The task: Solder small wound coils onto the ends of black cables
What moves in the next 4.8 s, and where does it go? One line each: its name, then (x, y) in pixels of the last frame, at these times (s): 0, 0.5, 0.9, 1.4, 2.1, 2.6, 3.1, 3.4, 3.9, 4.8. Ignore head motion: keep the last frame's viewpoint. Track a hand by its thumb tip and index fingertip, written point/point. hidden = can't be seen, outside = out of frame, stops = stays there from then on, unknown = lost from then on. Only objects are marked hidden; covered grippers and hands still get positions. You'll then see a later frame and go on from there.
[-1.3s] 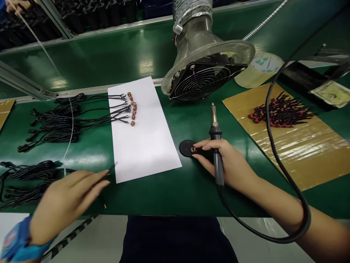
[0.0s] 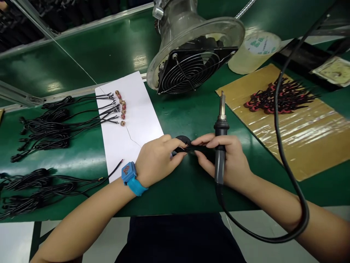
soldering iron: (220, 140) (215, 140) (216, 138) (212, 139) (209, 140) (225, 138) (207, 139) (226, 140) (213, 142) (217, 139)
small wound coil: (190, 146) (187, 145) (186, 145) (185, 146) (184, 143) (186, 142) (184, 143) (184, 144) (185, 141) hidden
thin silver solder wire: (104, 94) (106, 91) (108, 93) (104, 94) (103, 93) (95, 87) (84, 95) (80, 97) (79, 92) (108, 83)
left hand: (182, 153)/(182, 147) (181, 149)/(182, 146) (179, 148)/(179, 146) (176, 151)/(178, 142) (171, 151)/(177, 142) (177, 142)/(183, 134) (170, 141)/(171, 140) (179, 138)/(171, 148) (185, 140)/(178, 149) (185, 146)/(181, 145)
right hand: (196, 153)/(207, 147) (193, 149)/(204, 144) (194, 147)/(203, 142) (187, 153)/(198, 142) (186, 149)/(197, 139) (194, 148)/(209, 143) (189, 144)/(191, 144) (198, 146)/(203, 145) (190, 146)/(195, 143) (195, 142)/(201, 138)

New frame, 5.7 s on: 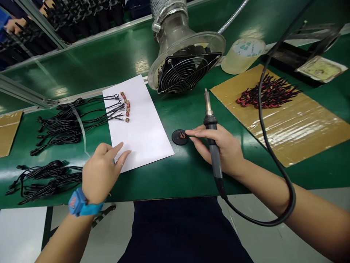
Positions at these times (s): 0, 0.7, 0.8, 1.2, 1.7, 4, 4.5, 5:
soldering iron: (212, 137) (216, 140) (216, 137) (211, 135) (196, 138) hidden (209, 139) (214, 140)
small wound coil: (183, 135) (183, 135) (183, 135) (181, 137) (178, 142) hidden (180, 140) (182, 138)
bundled black cable: hidden hidden hidden (108, 162) (107, 164) (118, 165) (107, 165) (107, 164)
thin silver solder wire: (79, 121) (79, 121) (79, 121) (96, 85) (97, 95) hidden (103, 81) (103, 90)
right hand: (194, 139)/(192, 135) (192, 140)/(197, 138) (190, 142)/(197, 138) (184, 139)/(192, 132) (178, 145)/(180, 143) unknown

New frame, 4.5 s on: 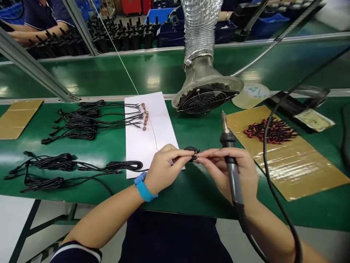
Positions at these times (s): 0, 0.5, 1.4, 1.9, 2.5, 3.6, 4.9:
soldering iron: (231, 159) (234, 161) (232, 163) (227, 152) (243, 158) (251, 180) (230, 166)
bundled black cable: (125, 166) (125, 165) (129, 164) (129, 163) (130, 163) (134, 162) (133, 163)
thin silver solder wire: (136, 91) (134, 97) (133, 99) (138, 98) (131, 100) (132, 106) (131, 107)
left hand: (189, 157)/(195, 153) (201, 162)/(200, 162) (203, 159)/(198, 163) (204, 155)/(196, 158) (192, 154)/(191, 156) (192, 155)/(194, 158) (194, 152)/(193, 154)
right hand: (201, 162)/(215, 155) (203, 160)/(221, 154) (204, 162)/(212, 154) (203, 153)/(212, 150) (222, 152)/(220, 145) (230, 171)/(225, 167) (211, 157)/(203, 149)

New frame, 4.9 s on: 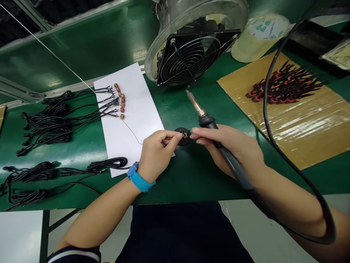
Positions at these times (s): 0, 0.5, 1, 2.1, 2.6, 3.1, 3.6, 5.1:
soldering iron: (223, 148) (211, 139) (210, 136) (204, 135) (201, 136) (227, 151) (249, 174) (247, 172)
thin silver solder wire: (97, 94) (97, 83) (99, 82) (100, 88) (97, 87) (100, 90) (102, 94) (105, 96)
left hand: (180, 136)/(181, 139) (180, 139)/(183, 135) (181, 138)/(184, 137) (175, 139)/(180, 145) (174, 139)/(180, 144) (178, 141)/(182, 148) (180, 139)/(182, 144) (180, 139)/(184, 144)
right hand: (199, 140)/(189, 133) (190, 134)/(186, 129) (188, 135)/(190, 127) (188, 139)/(190, 133) (187, 137)/(185, 139) (206, 145)/(199, 139) (220, 165)/(228, 151) (218, 164)/(231, 148)

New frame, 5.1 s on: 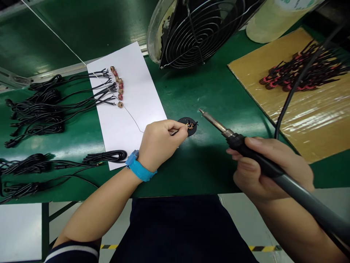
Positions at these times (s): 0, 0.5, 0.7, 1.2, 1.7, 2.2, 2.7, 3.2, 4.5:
soldering iron: (265, 165) (226, 143) (225, 139) (227, 135) (217, 132) (225, 130) (225, 127) (222, 129) (203, 125)
thin silver solder wire: (97, 77) (91, 71) (91, 70) (96, 63) (96, 65) (94, 66) (97, 63) (83, 73) (89, 72)
left hand: (184, 130)/(187, 135) (184, 130)/(188, 128) (185, 131)/(188, 125) (187, 133)/(189, 125) (185, 131)/(192, 125) (186, 131)/(192, 125) (183, 130)/(194, 123) (189, 126)/(187, 135) (183, 125)/(187, 130)
right hand: (227, 157)/(248, 138) (205, 135)/(198, 130) (201, 131)/(199, 127) (195, 130)/(201, 119) (195, 131)/(192, 127) (194, 130)/(199, 119) (195, 128)/(204, 122) (200, 128)/(199, 128) (191, 129)/(187, 127)

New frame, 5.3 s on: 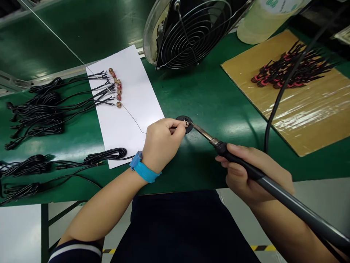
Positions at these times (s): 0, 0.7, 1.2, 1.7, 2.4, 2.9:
soldering iron: (252, 171) (249, 169) hidden hidden (205, 126) (234, 116)
bundled black cable: (106, 156) (106, 155) (106, 155) (106, 155) (101, 157) (97, 161)
thin silver solder wire: (97, 77) (100, 80) (102, 80) (101, 80) (81, 66) (77, 63)
left hand: (184, 123)/(186, 131) (186, 122)/(188, 133) (185, 124)/(188, 134) (184, 124)/(187, 132) (176, 130)/(171, 135) (178, 131)/(160, 141)

